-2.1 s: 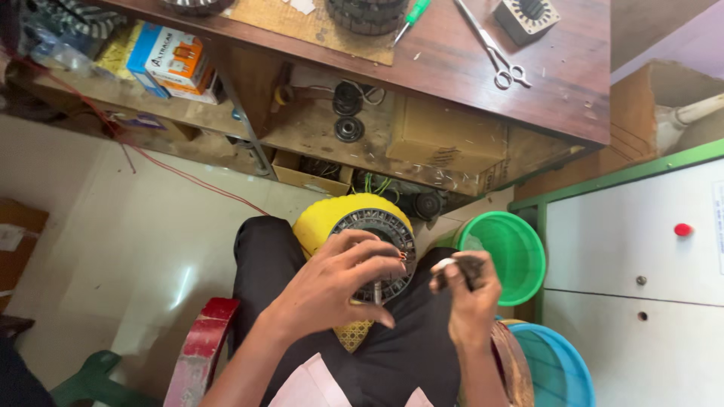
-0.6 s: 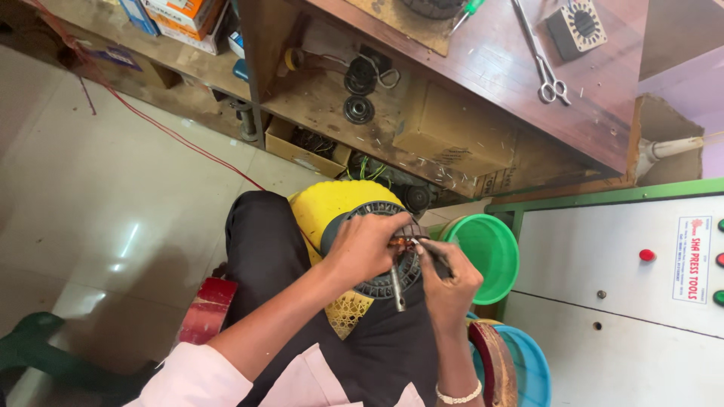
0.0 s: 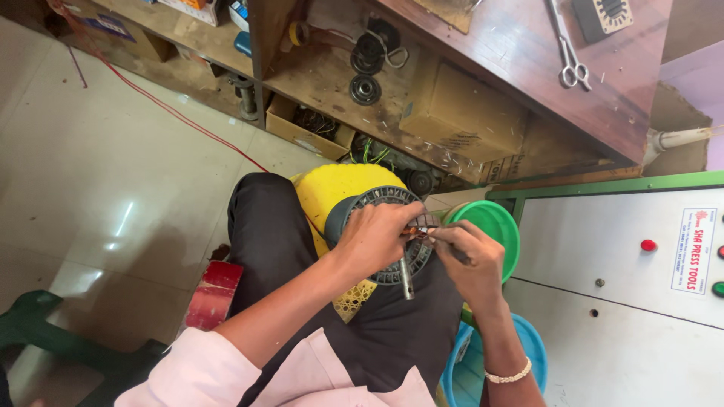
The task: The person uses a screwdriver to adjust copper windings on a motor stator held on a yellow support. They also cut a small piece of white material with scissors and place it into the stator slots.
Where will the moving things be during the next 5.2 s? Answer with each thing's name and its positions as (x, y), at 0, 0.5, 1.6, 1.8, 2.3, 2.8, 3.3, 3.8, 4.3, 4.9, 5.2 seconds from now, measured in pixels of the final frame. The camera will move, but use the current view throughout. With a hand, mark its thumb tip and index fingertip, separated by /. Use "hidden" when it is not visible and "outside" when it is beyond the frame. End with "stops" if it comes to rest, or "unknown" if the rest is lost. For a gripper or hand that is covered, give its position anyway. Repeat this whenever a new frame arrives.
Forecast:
copper-wound stator with shaft: (413, 232) (409, 229) (410, 229) (406, 232) (399, 261) (399, 259) (398, 259) (396, 257) (396, 258) (406, 233) (406, 231)
left hand: (402, 231)/(414, 219) (400, 229)/(416, 215) (408, 232)/(420, 217) (412, 242)/(420, 221) (395, 285)/(400, 236) (393, 276)/(389, 247) (395, 277)/(389, 250) (391, 275)/(386, 249) (393, 275)/(388, 249) (405, 244)/(395, 222) (406, 243)/(393, 222)
right hand: (435, 240)/(434, 231) (433, 240)/(429, 229) (429, 239)/(425, 229) (427, 247)/(423, 237) (408, 281)/(412, 241) (401, 275)/(412, 249) (403, 274)/(414, 254) (402, 273)/(411, 250) (404, 272)/(416, 254) (414, 249)/(418, 238) (415, 258)/(420, 236)

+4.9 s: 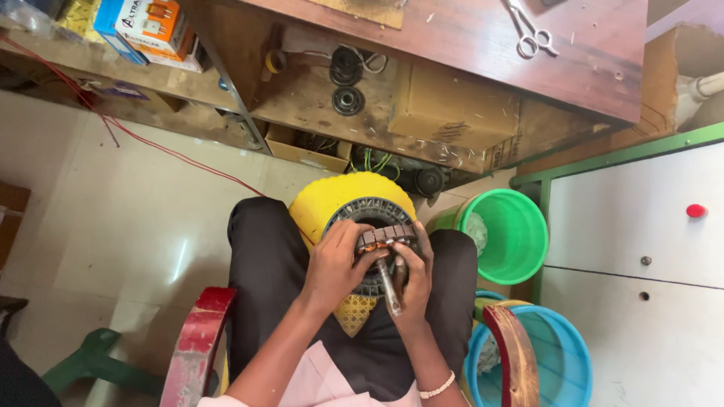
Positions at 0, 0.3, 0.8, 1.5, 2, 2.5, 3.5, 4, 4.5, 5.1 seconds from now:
copper-wound stator with shaft: (385, 239) (386, 236) (382, 236) (376, 260) (383, 261) (371, 257) (373, 244) stops
green-handled screwdriver: outside outside outside outside outside (405, 55) (408, 258) (393, 249) (393, 245) (441, 254)
left hand: (384, 250)/(369, 229) (385, 249)/(368, 229) (379, 247)/(365, 230) (379, 280)/(370, 256) (377, 283)/(381, 244) (370, 283)/(380, 237) (375, 258)/(378, 231) (375, 260)/(378, 234) (375, 252)/(374, 227) (373, 253)/(375, 229)
right hand: (398, 254)/(399, 242) (403, 263)/(400, 239) (401, 261)/(394, 237) (435, 310)/(420, 287) (498, 88)/(489, 81) (471, 8)/outside (447, 259)/(507, 222) (423, 251)/(464, 222) (417, 249)/(451, 214) (459, 255)/(518, 231)

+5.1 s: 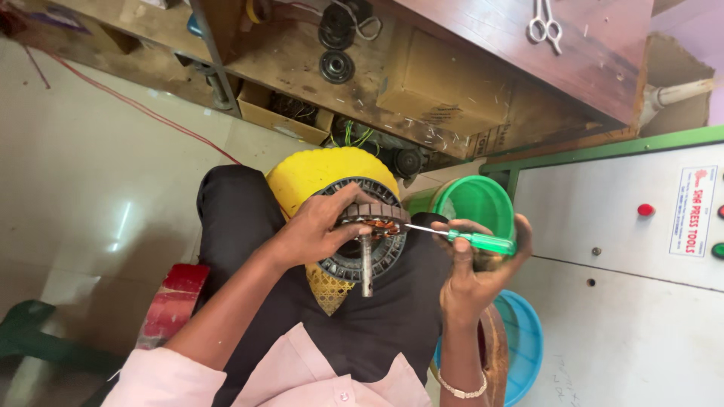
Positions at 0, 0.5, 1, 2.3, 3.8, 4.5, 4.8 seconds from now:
green-handled screwdriver: (464, 237) (457, 220) (408, 252) (434, 237) (451, 259) (449, 243) (443, 263)
left hand: (368, 231)/(371, 206) (370, 244)/(384, 208) (380, 248)/(384, 208) (379, 235)/(390, 210) (360, 240)/(371, 218) (360, 240)/(373, 216) (366, 238)/(384, 213)
right hand: (457, 237)/(514, 216) (438, 222)/(470, 197) (393, 253)/(413, 234) (410, 244)/(429, 233) (414, 266)/(454, 261) (419, 253)/(448, 247) (408, 271)/(444, 273)

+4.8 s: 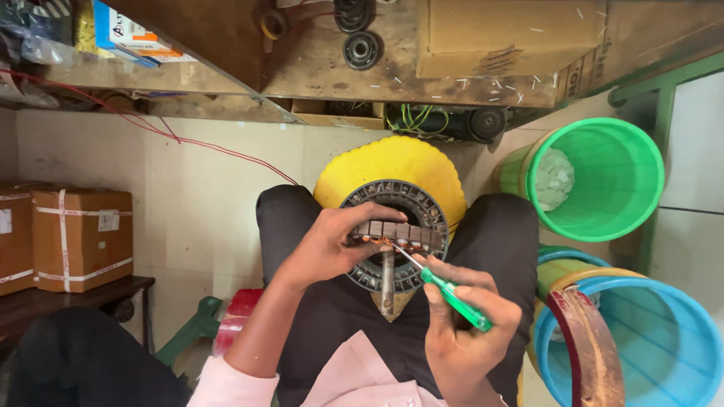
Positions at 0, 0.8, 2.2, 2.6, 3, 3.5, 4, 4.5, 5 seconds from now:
copper-wound stator with shaft: (393, 234) (377, 230) (377, 249) (375, 255) (383, 250) (396, 241) (369, 259) stops
green-handled screwdriver: (441, 287) (449, 260) outside outside stops
left hand: (386, 248)/(400, 216) (387, 245)/(400, 210) (375, 251)/(402, 235) (383, 273)/(397, 237) (383, 261)/(394, 224) (392, 253)/(399, 223) (274, 63)/(236, 12) outside outside
right hand: (426, 287)/(469, 289) (450, 257)/(492, 250) outside (424, 239)/(420, 205) (410, 254)/(409, 211) (413, 258)/(410, 209) outside outside (587, 3)/outside

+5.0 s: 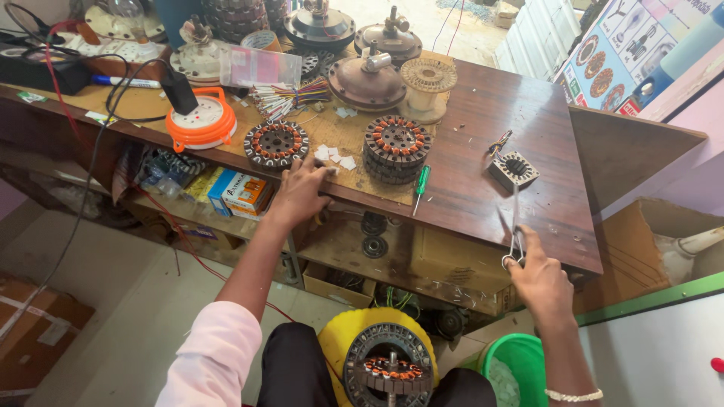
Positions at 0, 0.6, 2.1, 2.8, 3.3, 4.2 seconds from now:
steel scissors: (515, 232) (554, 313) (455, 321) (454, 309) (456, 315) (440, 317)
small white insulation piece: (331, 171) hidden (437, 275) (429, 255) (437, 263) (430, 274)
left hand: (328, 204)/(329, 172) (327, 202)/(331, 188) (435, 268)/(435, 269) (425, 255)/(423, 254) (433, 264)/(434, 258) (431, 268)/(428, 268)
right hand: (507, 261)/(528, 226) (544, 338)/(540, 310) (431, 372)/(421, 340) (433, 355)/(423, 338) (434, 370)/(425, 336) (427, 376)/(424, 357)

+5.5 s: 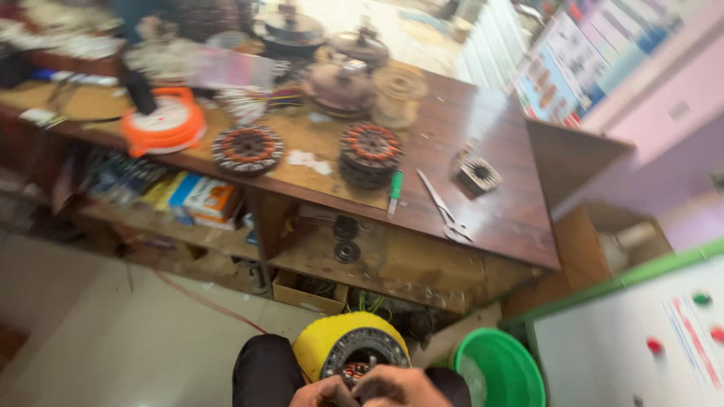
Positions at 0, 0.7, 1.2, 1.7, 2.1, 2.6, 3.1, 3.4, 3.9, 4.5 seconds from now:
left hand: (351, 396)/(355, 395) outside outside outside/(369, 401) outside/(377, 401) outside outside outside outside outside
right hand: (368, 406)/(363, 392) outside outside outside/(384, 406) outside/(386, 395) outside outside outside outside outside

